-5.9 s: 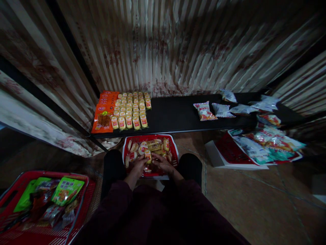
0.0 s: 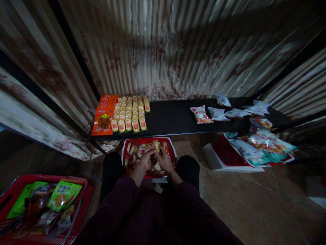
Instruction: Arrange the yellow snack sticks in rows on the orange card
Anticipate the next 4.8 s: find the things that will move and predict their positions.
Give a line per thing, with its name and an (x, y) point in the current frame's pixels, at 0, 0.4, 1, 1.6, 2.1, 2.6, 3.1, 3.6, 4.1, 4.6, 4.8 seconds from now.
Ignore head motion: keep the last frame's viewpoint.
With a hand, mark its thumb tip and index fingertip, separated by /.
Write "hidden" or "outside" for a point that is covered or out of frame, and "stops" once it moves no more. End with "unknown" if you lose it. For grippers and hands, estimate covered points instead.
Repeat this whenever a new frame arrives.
small yellow snack pack with red label: (156, 146) (157, 145) (156, 143) (156, 139) (156, 136) (155, 131) (154, 128) (154, 125) (153, 121) (152, 120) (152, 118)
left hand: (157, 151)/(154, 148) (156, 150)/(155, 147) (155, 148)/(154, 144) (154, 144)/(154, 140) (155, 141)/(155, 136) (154, 138)/(153, 134) (153, 135)/(153, 130) (151, 134)/(153, 128) (151, 132)/(153, 126) (153, 129)/(154, 123) (153, 127)/(156, 122)

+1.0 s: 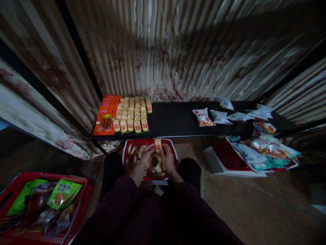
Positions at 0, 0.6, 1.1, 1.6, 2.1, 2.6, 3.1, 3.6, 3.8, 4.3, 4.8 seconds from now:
small yellow snack pack with red label: (158, 144) (157, 140) (157, 137) (157, 133) (156, 129) (156, 126) (155, 123) (154, 121) (154, 119) (153, 118) (153, 116)
left hand: (157, 150)/(156, 145) (156, 146)/(156, 141) (157, 142)/(156, 138) (155, 140)/(155, 135) (154, 136)/(155, 132) (152, 135)/(155, 130) (153, 133)/(155, 127) (154, 131)/(156, 124) (155, 129)/(158, 123) (156, 123)/(159, 122) (158, 120)/(159, 118)
right hand: (161, 148)/(161, 145) (160, 143)/(159, 141) (161, 141)/(160, 136) (160, 137)/(159, 133) (160, 134)/(158, 130) (159, 130)/(158, 127) (158, 128)/(157, 124) (157, 126)/(156, 122) (157, 124)/(156, 121) (156, 123)/(155, 119) (155, 121)/(154, 117)

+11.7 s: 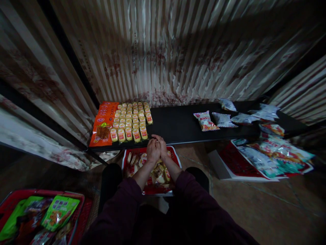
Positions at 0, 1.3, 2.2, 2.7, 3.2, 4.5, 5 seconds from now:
left hand: (155, 144)/(159, 140) (154, 166)/(157, 161) (152, 166)/(154, 157) (155, 164)/(155, 157) unknown
right hand: (154, 138)/(151, 135) (157, 165)/(154, 157) (159, 164)/(157, 156) (158, 164)/(158, 157) (157, 164)/(157, 158) (157, 164)/(156, 163) (157, 165)/(156, 164)

